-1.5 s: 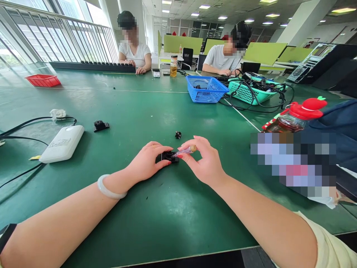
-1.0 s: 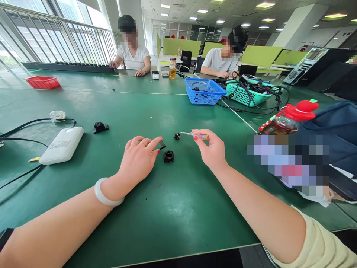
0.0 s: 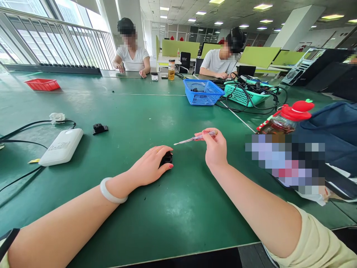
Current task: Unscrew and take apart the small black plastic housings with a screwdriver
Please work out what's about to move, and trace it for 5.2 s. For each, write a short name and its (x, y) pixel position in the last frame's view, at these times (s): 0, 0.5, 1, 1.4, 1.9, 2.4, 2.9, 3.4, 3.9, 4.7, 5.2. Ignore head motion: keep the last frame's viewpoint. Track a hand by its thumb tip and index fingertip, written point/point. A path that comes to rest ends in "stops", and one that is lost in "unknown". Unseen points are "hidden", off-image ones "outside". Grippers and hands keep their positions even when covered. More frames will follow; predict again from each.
clear-handled screwdriver: (196, 138) (193, 140) (192, 141) (192, 142) (191, 143) (191, 143) stops
black round-socket housing: (167, 158) (158, 155) (108, 138) (103, 136) (102, 138) (102, 139) (102, 139) (102, 140) (103, 139) (101, 139) (100, 139)
left hand: (171, 164)/(173, 152) (165, 157)/(162, 155) (117, 136)/(111, 134) (111, 133)/(105, 133) unknown

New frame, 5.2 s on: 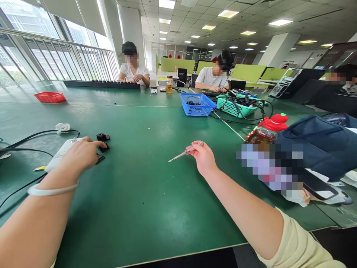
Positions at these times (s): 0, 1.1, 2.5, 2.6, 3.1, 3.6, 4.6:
clear-handled screwdriver: (185, 153) (185, 153) (184, 153) (183, 154) (178, 167) stops
black rectangular plastic frame: (100, 159) hidden (163, 164) (166, 165) (165, 164) (164, 166) (162, 164)
black round-socket housing: (104, 148) (104, 148) (161, 160) (164, 162) stops
left hand: (97, 158)/(105, 149) (94, 158)/(96, 157) (162, 166)/(166, 150) (163, 166)/(165, 153) (165, 167)/(167, 159) (163, 167)/(167, 160) (162, 166)/(164, 159)
right hand: (191, 143)/(194, 144) (190, 144)/(193, 145) (189, 144)/(190, 145) (187, 144)/(189, 146) (177, 169)/(171, 167) (178, 169)/(172, 168) (178, 171)/(174, 172)

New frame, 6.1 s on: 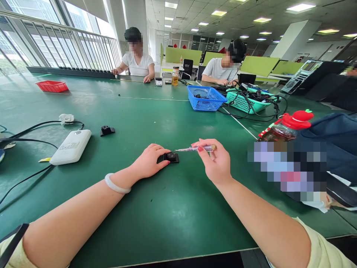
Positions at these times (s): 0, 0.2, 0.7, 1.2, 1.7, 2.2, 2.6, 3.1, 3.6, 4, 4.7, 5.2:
small black insert with metal pins: (171, 155) (172, 155) (171, 155) (171, 155) (171, 156) (171, 156) (171, 156) (172, 156) (172, 156) (172, 155) (173, 152) (190, 158)
right hand: (199, 146)/(197, 147) (199, 141)/(199, 143) (199, 139)/(200, 142) (196, 138)/(198, 142) (197, 139)/(200, 142) (196, 139)/(198, 143) (198, 144)/(200, 143) (199, 143)/(200, 143) (200, 139)/(202, 141) (197, 138)/(200, 142) (199, 137)/(202, 142) (199, 143)/(199, 144)

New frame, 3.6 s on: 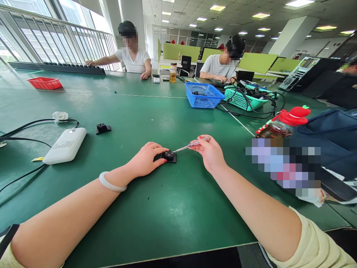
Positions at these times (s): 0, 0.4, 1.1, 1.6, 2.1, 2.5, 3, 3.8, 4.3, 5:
clear-handled screwdriver: (192, 144) (192, 145) (190, 144) (192, 147) (194, 148) (191, 148) (187, 151) (184, 153) (203, 145) (186, 152)
black rectangular plastic frame: (168, 159) (168, 159) (169, 158) (169, 159) (169, 159) (169, 159) (169, 159) (168, 156) (163, 146) hidden
black round-socket housing: (168, 156) (168, 155) (169, 155) (168, 156) (169, 156) (168, 156) (168, 156) (168, 155) (168, 157) (159, 160)
small black insert with metal pins: (169, 153) (169, 153) (170, 150) (186, 155) (186, 155) (186, 155) (186, 155) (186, 155) (186, 155) (168, 157)
left hand: (166, 159)/(170, 152) (166, 159)/(169, 152) (166, 160)/(168, 153) (167, 160)/(170, 152) (168, 162)/(171, 153) (168, 162)/(171, 153) (168, 161)/(170, 153) (168, 161)/(170, 151) (160, 150)/(162, 140) (168, 166)/(168, 151)
right hand: (198, 136)/(200, 138) (194, 135)/(197, 140) (196, 135)/(199, 139) (196, 140)/(196, 141) (195, 144)/(194, 144) (190, 144)/(190, 143) (186, 150)/(185, 148) (181, 153)/(179, 151) (204, 137)/(204, 138) (186, 151)/(184, 150)

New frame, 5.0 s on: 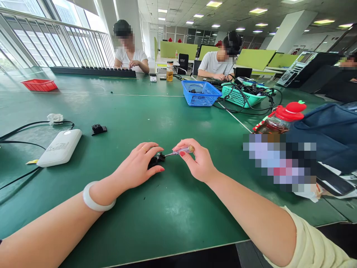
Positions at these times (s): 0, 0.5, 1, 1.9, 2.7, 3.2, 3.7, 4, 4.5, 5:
clear-handled screwdriver: (180, 151) (186, 147) (188, 146) (187, 148) (187, 149) stops
black round-socket housing: (154, 160) (144, 152) hidden hidden hidden (88, 143) stops
small black insert with metal pins: (161, 157) (153, 150) (153, 147) (117, 137) (91, 129) (87, 131) (82, 134) (87, 134) (82, 135) hidden
left hand: (163, 166)/(163, 151) (149, 152)/(152, 146) (123, 139)/(113, 131) (116, 139)/(120, 135) (96, 129)/(95, 122) unknown
right hand: (180, 150)/(178, 149) (188, 142)/(187, 141) (190, 141)/(188, 140) (188, 142)/(188, 141) (188, 143)/(187, 141) (187, 144)/(186, 142) stops

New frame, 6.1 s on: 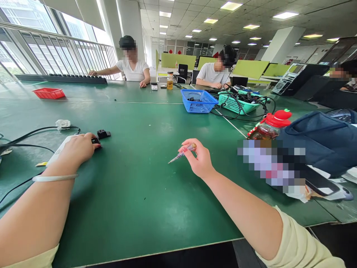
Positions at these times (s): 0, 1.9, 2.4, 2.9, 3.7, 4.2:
clear-handled screwdriver: (182, 153) hidden hidden hidden (183, 165) (187, 160)
black rectangular plastic frame: hidden (129, 151) (170, 168) (167, 166) stops
black round-socket housing: (96, 142) (129, 149) (169, 165) stops
left hand: (100, 143)/(94, 138) (129, 149)/(132, 145) (169, 170)/(175, 160) (170, 169)/(171, 158) stops

